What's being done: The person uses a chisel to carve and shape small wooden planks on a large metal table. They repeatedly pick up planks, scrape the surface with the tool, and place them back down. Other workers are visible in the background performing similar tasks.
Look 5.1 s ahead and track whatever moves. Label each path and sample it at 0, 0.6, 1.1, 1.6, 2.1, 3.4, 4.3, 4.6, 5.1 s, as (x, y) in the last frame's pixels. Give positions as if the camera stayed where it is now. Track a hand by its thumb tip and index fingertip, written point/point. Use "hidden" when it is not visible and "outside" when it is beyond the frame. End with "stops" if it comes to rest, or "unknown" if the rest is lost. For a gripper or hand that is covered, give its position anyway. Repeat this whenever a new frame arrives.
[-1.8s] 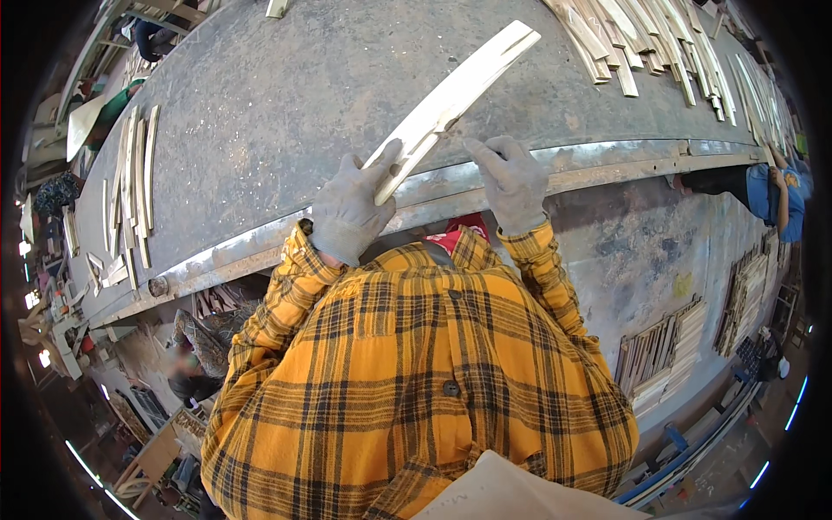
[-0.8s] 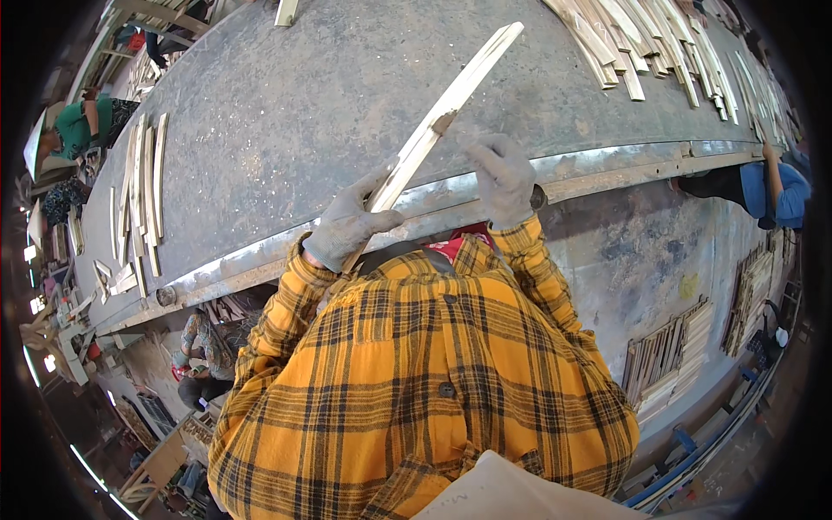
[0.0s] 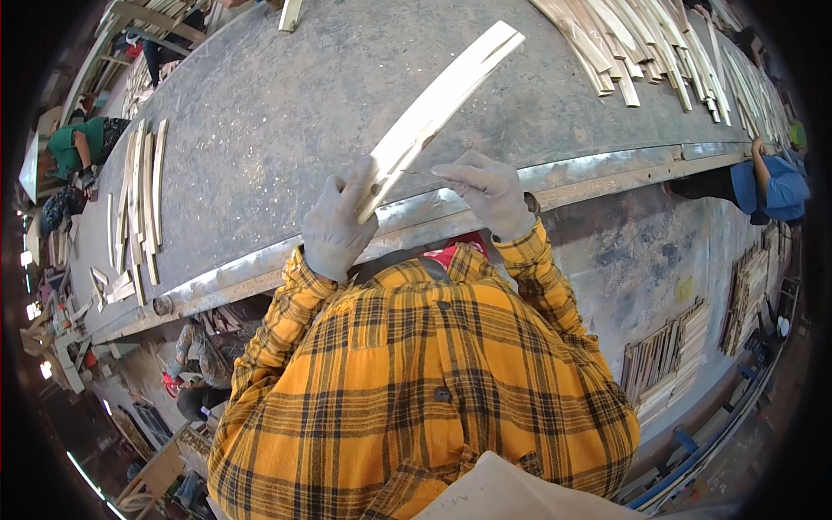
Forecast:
small metal chisel: (429, 174) (461, 128) (460, 132) (458, 126) (460, 128) (468, 135) (439, 153) (439, 149) (429, 160)
pale plank with dark knots: (433, 109) (389, 168) (395, 164) (397, 163) (401, 160) (409, 157) (383, 153) (358, 145) (368, 144)
left hand: (371, 213)/(364, 160) (344, 254)/(334, 209) (346, 253)/(336, 207) (346, 248)/(337, 201) (348, 245)/(340, 199) (362, 238)/(351, 199) (364, 211)/(368, 191) (343, 194)/(377, 190) (341, 180)/(370, 183)
right hand: (459, 179)/(445, 168) (466, 132)/(462, 123) (476, 143)/(466, 134) (476, 140)/(463, 131) (471, 139)/(463, 130) (478, 149)/(471, 135) (450, 166)/(445, 154) (451, 165)/(445, 154) (440, 175)/(435, 162)

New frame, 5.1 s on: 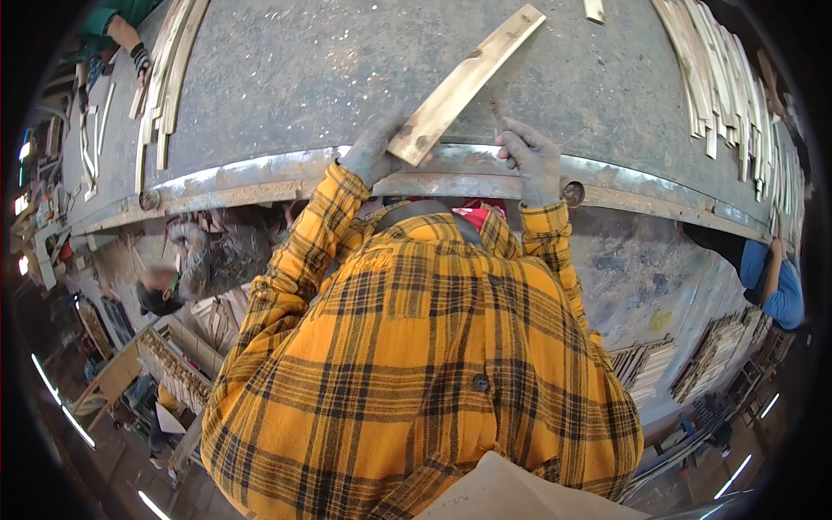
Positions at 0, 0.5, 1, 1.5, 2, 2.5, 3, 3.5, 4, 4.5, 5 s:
small metal chisel: (499, 117) (521, 107) (634, 64) (699, 50) (627, 14) outside (578, 28) (547, 80) (529, 95) (485, 138) (491, 145)
pale plank with dark knots: (467, 81) (495, 61) (620, 3) (687, 13) (715, 51) stops
yellowish plank with knotted end: (594, 9) (594, 9) (594, 9) (594, 9) outside outside outside (508, 10) (516, 54) (527, 55) (525, 58)
left hand: (398, 105)/(424, 118) (420, 117)/(434, 129) (543, 83)/(531, 67) (413, 129)/(414, 123) (375, 141)/(378, 135) (453, 90)/(451, 86) (530, 24)/(548, 45) (449, 82)/(473, 88) (454, 100)/(466, 112) (472, 89)/(476, 106) (476, 94)/(473, 103)
right hand: (506, 136)/(504, 121) (509, 124)/(506, 120) (605, 61)/(600, 52) (678, 46)/(689, 48) (610, 13)/(629, 26) outside/(625, 10) (592, 60)/(632, 46) (541, 99)/(540, 88) (530, 126)/(532, 97) (502, 172)/(492, 140) (516, 180)/(502, 150)

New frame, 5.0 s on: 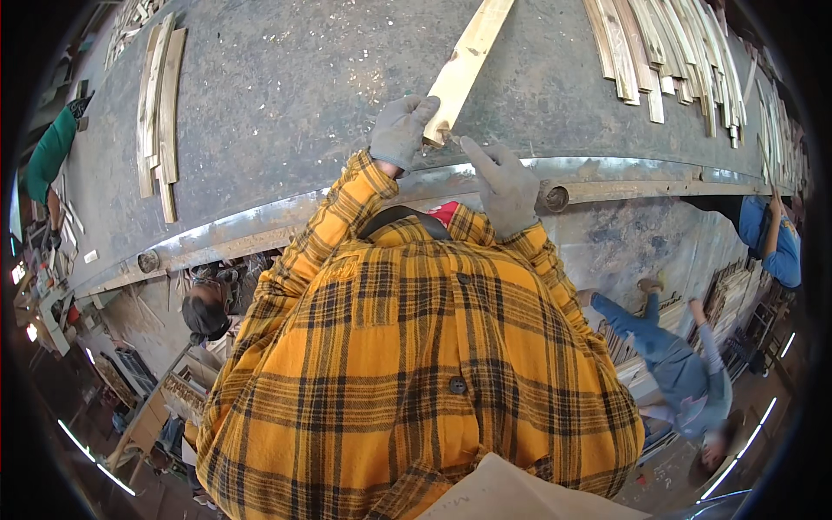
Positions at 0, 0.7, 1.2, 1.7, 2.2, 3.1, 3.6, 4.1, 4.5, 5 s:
small metal chisel: (456, 140) (512, 78) (638, 38) (530, 46) (361, 105) (363, 119) (369, 119) (376, 118) (312, 184) (538, 246)
yellowish plank with knotted end: (469, 60) (533, 32) (639, 5) hidden hidden hidden hidden hidden hidden hidden
bunch of wooden planks: (159, 108) (159, 108) (159, 108) (159, 108) (137, 119) (169, 90) (86, 148) (68, 242) stops
brown grained plank: (169, 104) (169, 104) (169, 104) (169, 104) (169, 104) (269, 75) (294, 39) (289, 118) (310, 115) (364, 142)
light streaked plank: (155, 88) (155, 88) (155, 88) (155, 88) (131, 100) (162, 69) (86, 125) (69, 189) stops
left hand: (435, 100)/(435, 108) (456, 110)/(454, 122) (572, 99)/(562, 72) (195, 125)/(175, 128) (125, 109)/(123, 124) (191, 82)/(177, 108) (229, 162)/(199, 152) (257, 180)/(311, 167) (272, 180)/(312, 176) (294, 189)/(334, 202)
right hand: (485, 167)/(467, 143) (509, 85)/(508, 82) (612, 37)/(626, 48) (501, 72)/(507, 73) (372, 117)/(364, 108) (363, 133)/(362, 125) (299, 138)/(332, 82) (349, 163)/(373, 141) (346, 214)/(326, 190) (557, 253)/(550, 244)

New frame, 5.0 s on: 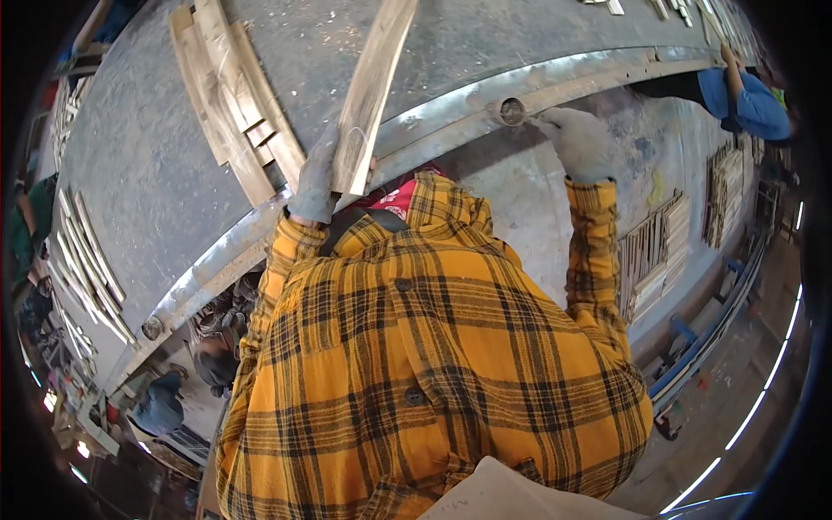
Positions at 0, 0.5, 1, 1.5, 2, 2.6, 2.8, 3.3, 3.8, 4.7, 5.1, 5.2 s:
small metal chisel: (530, 121) (451, 110) (410, 120) (364, 136) (377, 122) (392, 102) (359, 112) (416, 46) (447, 18) hidden hidden hidden
brown grained plank: (373, 84) (361, 84) (360, 80) (372, 72) (378, 71) (350, 65) (358, 63) (335, 86) (329, 105) (330, 106) (326, 91) (322, 87)
left hand: (332, 125)/(363, 134) (314, 121)/(346, 131) (301, 114)/(347, 118) (310, 103)/(357, 111) (315, 99)/(359, 110) (306, 160)/(301, 128) (325, 154)/(315, 121) (276, 196)/(267, 163) (267, 214)/(254, 182) (276, 222)/(269, 188) (265, 206)/(242, 188) (265, 206)/(242, 189)
right hand: (547, 120)/(539, 117) (467, 114)/(465, 112) (432, 125)/(427, 117) (400, 149)/(383, 135) (401, 143)/(389, 125) (407, 115)/(401, 105) (378, 123)/(370, 107) (419, 57)/(410, 71) (435, 26)/(439, 33) (421, 9)/(423, 14) (441, 1)/outside outside

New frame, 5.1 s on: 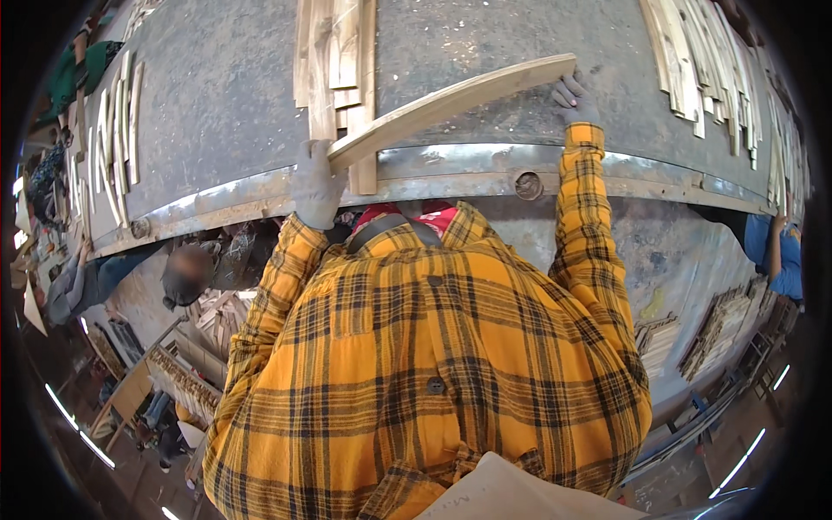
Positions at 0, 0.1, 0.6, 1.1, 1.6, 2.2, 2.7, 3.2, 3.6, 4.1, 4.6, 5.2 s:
small metal chisel: hidden hidden hidden hidden (420, 77) (429, 87) (422, 105) (419, 124) (448, 55) (448, 72) (439, 69) (429, 79)
brown grained plank: (455, 100) (454, 96) (480, 78) (606, 22) stops
light streaked plank: (345, 35) (345, 35) (345, 35) outside (385, 39) (409, 41) (417, 41) (426, 39) (429, 50) (428, 67) (392, 106) (391, 111)
left hand: (341, 167)/(331, 140) (342, 166)/(330, 140) (445, 157)/(417, 135) (385, 64)/(349, 45) (385, 131)/(370, 88) (392, 141)/(379, 87) (397, 138)/(390, 86) (395, 139)/(390, 87) (385, 168)/(391, 107) (378, 180)/(382, 119) (360, 206)/(359, 161) (355, 212)/(360, 168)
right hand: (569, 70)/(570, 67) (573, 65)/(574, 63) (503, 69)/(514, 81) (593, 35)/(623, 52) (441, 96)/(422, 71) (465, 118)/(435, 90) (454, 131)/(431, 105) (445, 132)/(423, 111) (480, 84)/(462, 58) (475, 99)/(459, 77) (454, 91)/(449, 75) (454, 99)/(434, 82)

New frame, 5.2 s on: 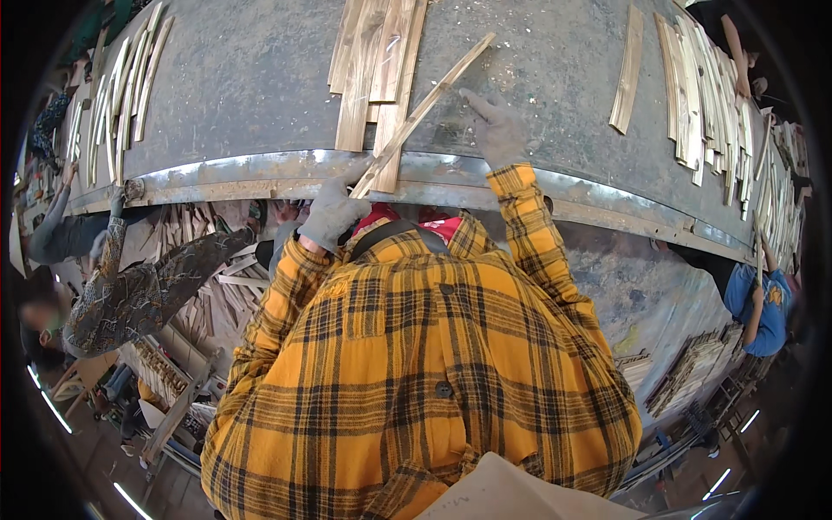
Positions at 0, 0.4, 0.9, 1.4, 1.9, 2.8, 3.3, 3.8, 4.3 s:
small metal chisel: (455, 90) (450, 85) (452, 88) (461, 98) (458, 89) (566, 179) (529, 204) (529, 119) (529, 117)
light streaked plank: (419, 113) (417, 112) (419, 111) (417, 111) (420, 111) (443, 136) (439, 136) (426, 136) (427, 138)
left hand: (363, 207)/(372, 164) (360, 208)/(373, 160) (359, 208)/(372, 163) (358, 205)/(368, 157) (358, 207)/(366, 158) (348, 214)/(372, 174) (350, 194)/(358, 163) (338, 194)/(345, 163) (337, 201)/(342, 172)
right hand: (475, 113)/(460, 94) (472, 114)/(456, 90) (472, 112)/(460, 94) (479, 118)/(466, 99) (477, 115)/(464, 94) (573, 194)/(571, 188) (538, 213)/(544, 214) (539, 137)/(539, 127) (534, 137)/(533, 119)

